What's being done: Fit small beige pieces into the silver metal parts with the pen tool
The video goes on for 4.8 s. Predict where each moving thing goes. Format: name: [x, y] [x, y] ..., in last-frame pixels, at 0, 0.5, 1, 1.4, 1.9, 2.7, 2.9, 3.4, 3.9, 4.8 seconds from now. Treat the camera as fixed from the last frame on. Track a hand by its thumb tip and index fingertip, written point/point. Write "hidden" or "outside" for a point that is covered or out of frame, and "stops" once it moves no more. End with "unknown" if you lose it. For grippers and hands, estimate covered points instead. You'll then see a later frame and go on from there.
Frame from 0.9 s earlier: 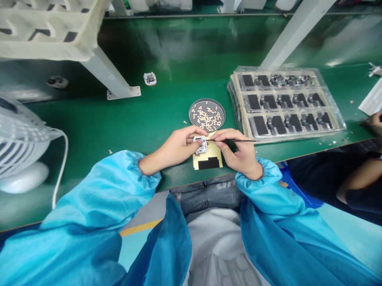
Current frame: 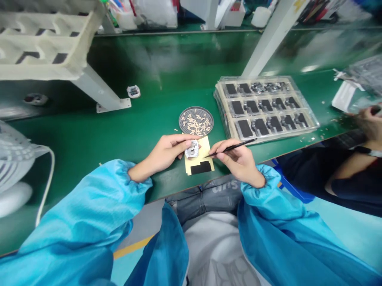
black pen-like tweezers: [232, 148] [264, 75] [270, 83] [208, 141] [210, 135] [211, 134] [211, 134] [212, 134] [211, 136] [207, 141]
small silver-white housing: [192, 149] [188, 143] [189, 141] [190, 135] [193, 135] [194, 136] [194, 136] [195, 137] [195, 140] [189, 141]
small circuit board with silver shield: hidden [257, 88] [252, 96] [192, 142] [194, 139] [195, 138] [194, 138] [195, 139] [195, 141] [190, 142]
left hand: [196, 143]/[200, 138] [198, 143]/[193, 135] [186, 131]/[192, 132] [184, 133]/[190, 126] [196, 146]/[194, 125] [198, 147]/[195, 127] [197, 146]/[195, 127] [197, 145]/[195, 127] [200, 145]/[199, 133] [190, 143]/[196, 136]
right hand: [221, 155]/[221, 152] [258, 85]/[265, 84] [251, 95]/[259, 91] [194, 146]/[195, 150] [197, 140]/[203, 150] [198, 139]/[201, 145] [198, 139]/[202, 145] [196, 140]/[204, 144] [195, 145]/[200, 139] [197, 143]/[196, 140]

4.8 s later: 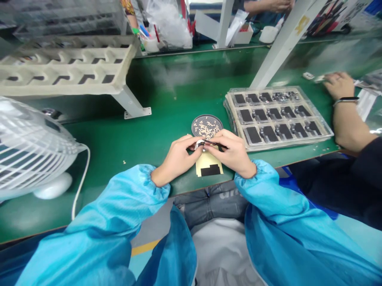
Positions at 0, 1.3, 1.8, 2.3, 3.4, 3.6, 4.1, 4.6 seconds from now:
black pen-like tweezers: [216, 145] [228, 152] [233, 149] [229, 146] [236, 144] [239, 146] [230, 146] [230, 146]
left hand: [200, 146]/[207, 140] [97, 23]/[101, 39] unknown
right hand: [207, 146]/[206, 143] [218, 155]/[214, 154] [225, 151]/[216, 153] [216, 152]/[216, 152] [221, 147]/[221, 144] [223, 147]/[223, 145] [215, 148]/[214, 146] [215, 148]/[213, 146]

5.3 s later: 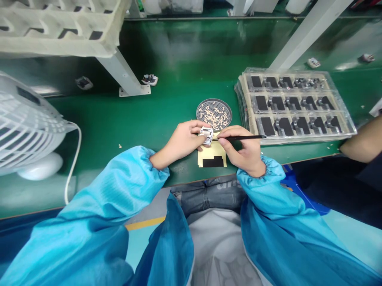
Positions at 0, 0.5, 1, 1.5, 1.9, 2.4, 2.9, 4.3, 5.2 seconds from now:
black pen-like tweezers: [240, 137] [238, 135] [246, 135] [244, 138] [282, 133] [318, 71] [313, 66] [227, 130] [241, 125]
small silver-white housing: [206, 136] [205, 132] [210, 136] [212, 138] [210, 140] [204, 130] [207, 130] [192, 133] [202, 130]
small circuit board with silver shield: hidden hidden hidden hidden hidden hidden [292, 76] [210, 127] [224, 125]
small circuit board with silver shield: hidden hidden hidden hidden hidden hidden hidden [214, 131] [216, 141]
left hand: [208, 139]/[211, 128] [209, 134]/[211, 123] [216, 137]/[217, 125] [217, 139]/[221, 128] [218, 147]/[214, 131] [212, 123]/[205, 125] [206, 122]/[209, 122] [209, 125]/[203, 128] [205, 118]/[208, 125]
right hand: [220, 142]/[219, 138] [222, 138]/[223, 136] [225, 136]/[227, 134] [223, 137]/[224, 134] [282, 123]/[258, 129] [306, 78]/[314, 84] [290, 79]/[303, 73] [210, 139]/[213, 128] [219, 128]/[226, 125]

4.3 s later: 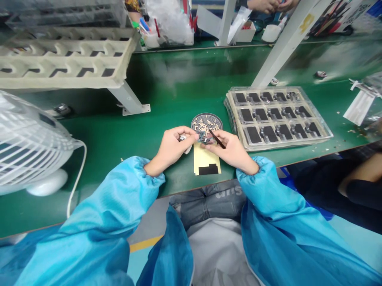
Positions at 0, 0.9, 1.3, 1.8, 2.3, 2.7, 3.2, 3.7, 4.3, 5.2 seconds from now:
black pen-like tweezers: [217, 140] [229, 135] [223, 137] [224, 133] [225, 133] [224, 133] [225, 134] [223, 136] [222, 138] [219, 137]
small silver-white housing: [187, 144] [196, 141] [201, 138] [204, 135] [204, 136] stops
small circuit board with silver shield: [202, 137] [215, 135] [204, 142] [205, 139] stops
small circuit board with silver shield: [207, 141] [209, 149] stops
left hand: [201, 137]/[197, 139] [198, 131]/[201, 136] [199, 138]/[204, 129] [208, 148]/[206, 127] [208, 147]/[206, 128] [208, 145]/[207, 129] [208, 146]/[206, 127] [210, 146]/[208, 130] [208, 145]/[210, 133] [203, 142]/[205, 134]
right hand: [203, 149]/[206, 139] [210, 138]/[216, 136] [207, 142]/[210, 146] [210, 136]/[214, 145] [210, 135]/[215, 145] [209, 135]/[215, 146] [210, 136]/[215, 147] [206, 142]/[213, 134] [207, 144]/[207, 139] [205, 142]/[207, 136]

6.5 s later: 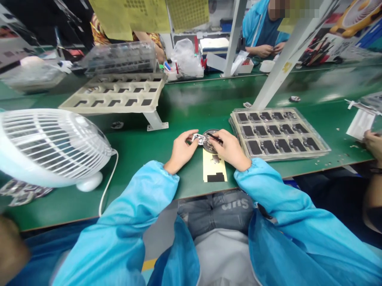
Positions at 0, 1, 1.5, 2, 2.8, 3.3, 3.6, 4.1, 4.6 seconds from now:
black pen-like tweezers: [215, 138] [233, 152] [233, 151] [234, 160] [239, 158] [233, 157] [238, 158] [236, 160] [235, 160]
small silver-white housing: hidden hidden hidden [163, 86] [212, 163] stops
left hand: [197, 140]/[198, 133] [111, 57]/[103, 55] unknown
right hand: [211, 140]/[210, 138] [220, 153]/[220, 154] [219, 154]/[217, 150] [224, 164]/[222, 163] [229, 163]/[228, 161] [223, 166]/[223, 164] [227, 162]/[226, 159] [225, 162]/[223, 159] [224, 165]/[223, 161]

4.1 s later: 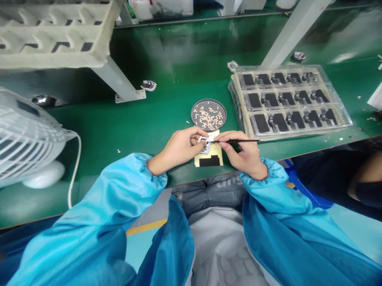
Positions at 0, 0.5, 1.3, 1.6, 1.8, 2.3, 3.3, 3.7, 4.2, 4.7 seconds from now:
black pen-like tweezers: [236, 141] [235, 142] [247, 147] [255, 141] [218, 133] [216, 142] [212, 143] [223, 122] [220, 125] [217, 133]
small circuit board with silver shield: [212, 137] [212, 137] [212, 137] [212, 137] [212, 137] [211, 143] [197, 144] [206, 131] [205, 132] [200, 141]
small silver-white housing: [205, 145] [205, 144] [206, 141] [197, 134] [194, 130] [195, 129] [198, 121] [199, 125] [201, 128] [198, 132]
left hand: [205, 144]/[207, 139] [205, 145]/[209, 139] [209, 143]/[208, 136] [200, 135]/[198, 129] [197, 131]/[197, 124] [190, 127]/[196, 122] [196, 125]/[199, 111] [200, 129]/[201, 117] [202, 135]/[202, 119] [205, 129]/[202, 126]
right hand: [221, 145]/[219, 141] [220, 149]/[218, 144] [227, 146]/[232, 143] [242, 135]/[231, 139] [212, 140]/[215, 135] [211, 147]/[209, 141] [202, 142]/[210, 149] [213, 129]/[216, 136] [212, 130]/[216, 137] [208, 137]/[211, 141]

